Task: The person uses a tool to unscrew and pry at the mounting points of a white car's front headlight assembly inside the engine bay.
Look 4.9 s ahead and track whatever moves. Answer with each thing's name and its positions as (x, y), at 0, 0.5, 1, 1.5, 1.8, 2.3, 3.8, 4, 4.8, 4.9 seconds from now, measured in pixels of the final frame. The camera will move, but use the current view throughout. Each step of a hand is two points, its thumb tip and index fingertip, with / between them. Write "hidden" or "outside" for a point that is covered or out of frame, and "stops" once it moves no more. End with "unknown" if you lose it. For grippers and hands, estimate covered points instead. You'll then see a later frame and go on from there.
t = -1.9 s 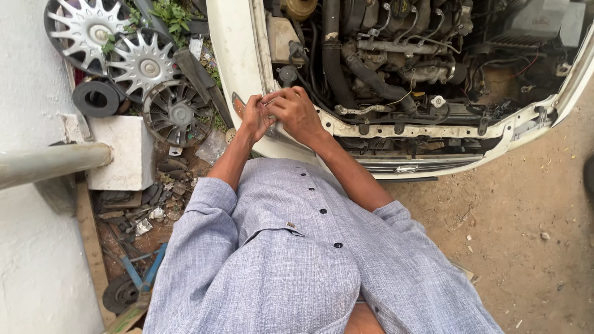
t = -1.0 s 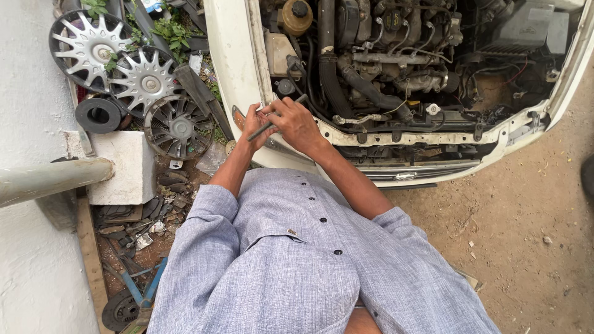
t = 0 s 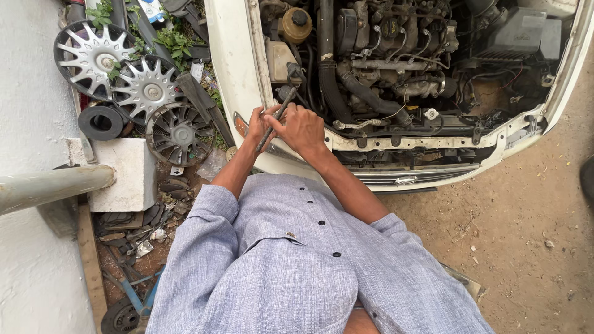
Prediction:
T-handle socket wrench: (276, 120) (273, 117) (279, 121) (275, 122) (277, 116) (268, 117) (273, 119) (282, 121) (301, 112) (308, 114)
left hand: (261, 108)/(282, 106) (262, 105)/(283, 105) (263, 107)/(282, 108) (263, 110)/(281, 112) (263, 107)/(279, 109) (263, 107)/(280, 107) (263, 106)/(284, 103) (254, 105)/(273, 106) (238, 119)/(248, 120) (241, 119)/(251, 120)
right hand: (273, 123)/(291, 122) (273, 123)/(276, 111) (273, 126)/(284, 94) (276, 120)/(274, 115) (274, 121)/(280, 91) (273, 128)/(270, 104) (270, 129)/(273, 114) (278, 115)/(281, 109) (302, 109)/(301, 104) (309, 105)/(308, 100)

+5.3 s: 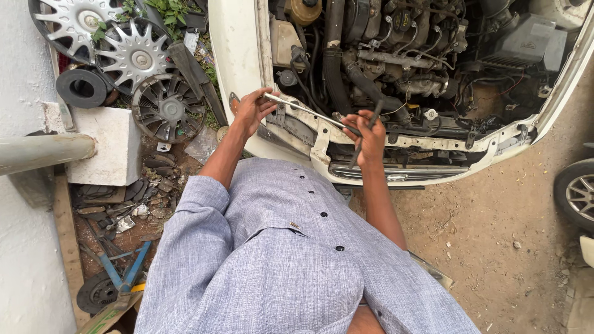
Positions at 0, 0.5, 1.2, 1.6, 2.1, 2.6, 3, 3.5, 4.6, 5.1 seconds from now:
T-handle socket wrench: (339, 124) (346, 132) (324, 136) (296, 137) (287, 136) (287, 137) (287, 136) (284, 110) (284, 86) (278, 86)
left hand: (258, 90)/(269, 89) (278, 82)/(285, 81) (270, 93)/(274, 96) (268, 106)/(271, 98) (259, 103)/(262, 98) (258, 99)/(266, 95) (261, 96)/(267, 96) (272, 107)/(266, 92) (280, 91)/(283, 82) (280, 92)/(282, 83)
right hand: (359, 117)/(359, 113) (371, 136)/(372, 133) (343, 149)/(341, 147) (300, 157)/(299, 149) (293, 156)/(288, 147) (292, 157)/(289, 153) (294, 152)/(291, 152) (285, 117)/(288, 115) (293, 94)/(287, 84) (284, 85)/(287, 70)

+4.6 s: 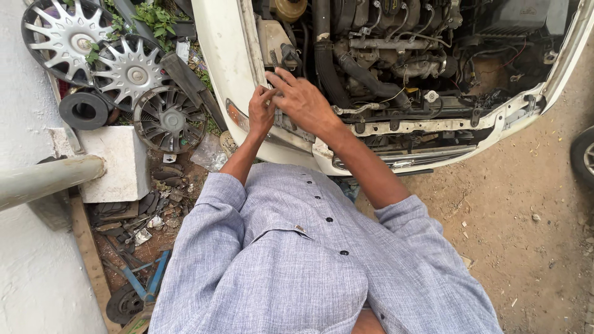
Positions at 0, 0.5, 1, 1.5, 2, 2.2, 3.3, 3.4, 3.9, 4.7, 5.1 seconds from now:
T-handle socket wrench: (278, 94) (272, 94) (270, 88) (272, 85) (269, 89) (273, 85) (273, 57) (276, 36) outside outside outside
left hand: (275, 98)/(278, 89) (276, 98)/(277, 89) (276, 96)/(274, 92) (276, 95)/(274, 90) (277, 98)/(275, 95) (276, 99)/(275, 95) (277, 73)/(277, 67) (272, 59)/(271, 49) (238, 112)/(233, 105) (200, 134)/(200, 129) (198, 131)/(198, 126)
right hand: (288, 103)/(280, 94) (279, 93)/(279, 78) (276, 101)/(280, 93) (277, 91)/(271, 43) (294, 93)/(290, 94) (279, 95)/(283, 80) (274, 59)/(277, 55) (270, 40)/(276, 27) outside outside outside

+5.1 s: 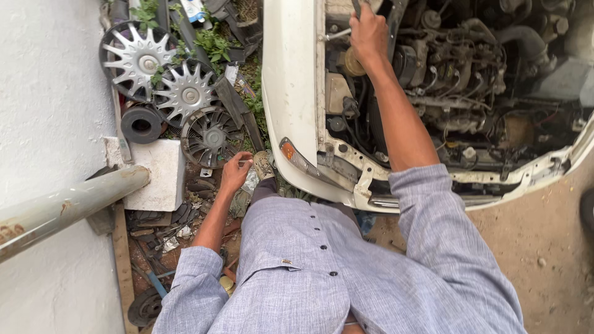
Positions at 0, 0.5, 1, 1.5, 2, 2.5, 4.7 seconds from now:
T-handle socket wrench: (347, 32) (346, 22) (338, 36) (334, 40) (339, 40) (341, 40) (312, 27)
left hand: (251, 161)/(250, 155) (253, 195)/(251, 190) (242, 186)/(241, 181) (302, 87)/(304, 79) (335, 75)/(330, 39) (336, 76)/(329, 41) outside
right hand: (353, 18)/(357, 14) (353, 5)/(357, 4) (342, 22)/(344, 22) (340, 36)/(344, 33) (343, 37)/(347, 36) (345, 35)/(350, 33) (310, 23)/(326, 13)

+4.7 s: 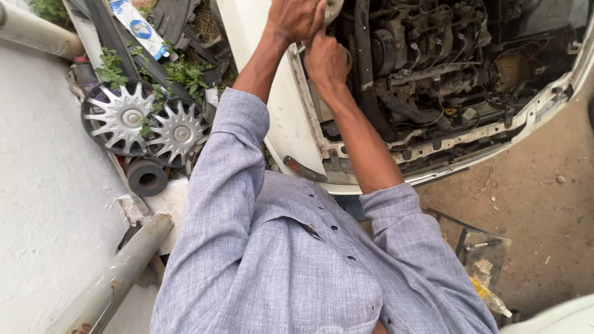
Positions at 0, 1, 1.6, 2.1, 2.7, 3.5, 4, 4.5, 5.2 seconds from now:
T-handle socket wrench: (306, 45) (312, 48) (283, 57) (309, 57) (301, 83) (315, 62) (292, 56) (297, 55) (312, 65)
right hand: (303, 41)/(319, 22) (307, 48)/(326, 23) (301, 63)/(297, 54) (315, 59)/(319, 50) (304, 76)/(333, 81) (312, 52)/(329, 16) (302, 56)/(292, 44) (321, 64)/(329, 52) (265, 26)/(278, 1)

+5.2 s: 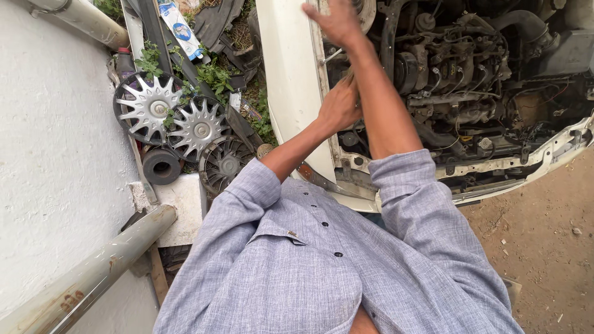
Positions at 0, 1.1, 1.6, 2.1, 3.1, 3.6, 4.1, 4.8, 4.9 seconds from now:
T-handle socket wrench: (341, 51) (334, 50) (337, 42) (332, 52) (328, 51) (342, 41) (330, 60) (330, 53) (328, 53)
left hand: (363, 102)/(359, 66) (363, 44)/(357, 42) (340, 5)/(328, 3) (357, 71)/(347, 72) (368, 35)/(359, 26) (340, 19)/(324, 9) (356, 88)/(344, 80) (257, 33)/(256, 27) (284, 14)/(282, 8)
right hand: (303, 10)/outside (278, 57)/(289, 62) (362, 57)/(368, 41) outside/(314, 10) (282, 60)/(291, 59) (371, 55)/(378, 39) (306, 9)/(316, 15) (278, 45)/(287, 43) (277, 58)/(285, 58)

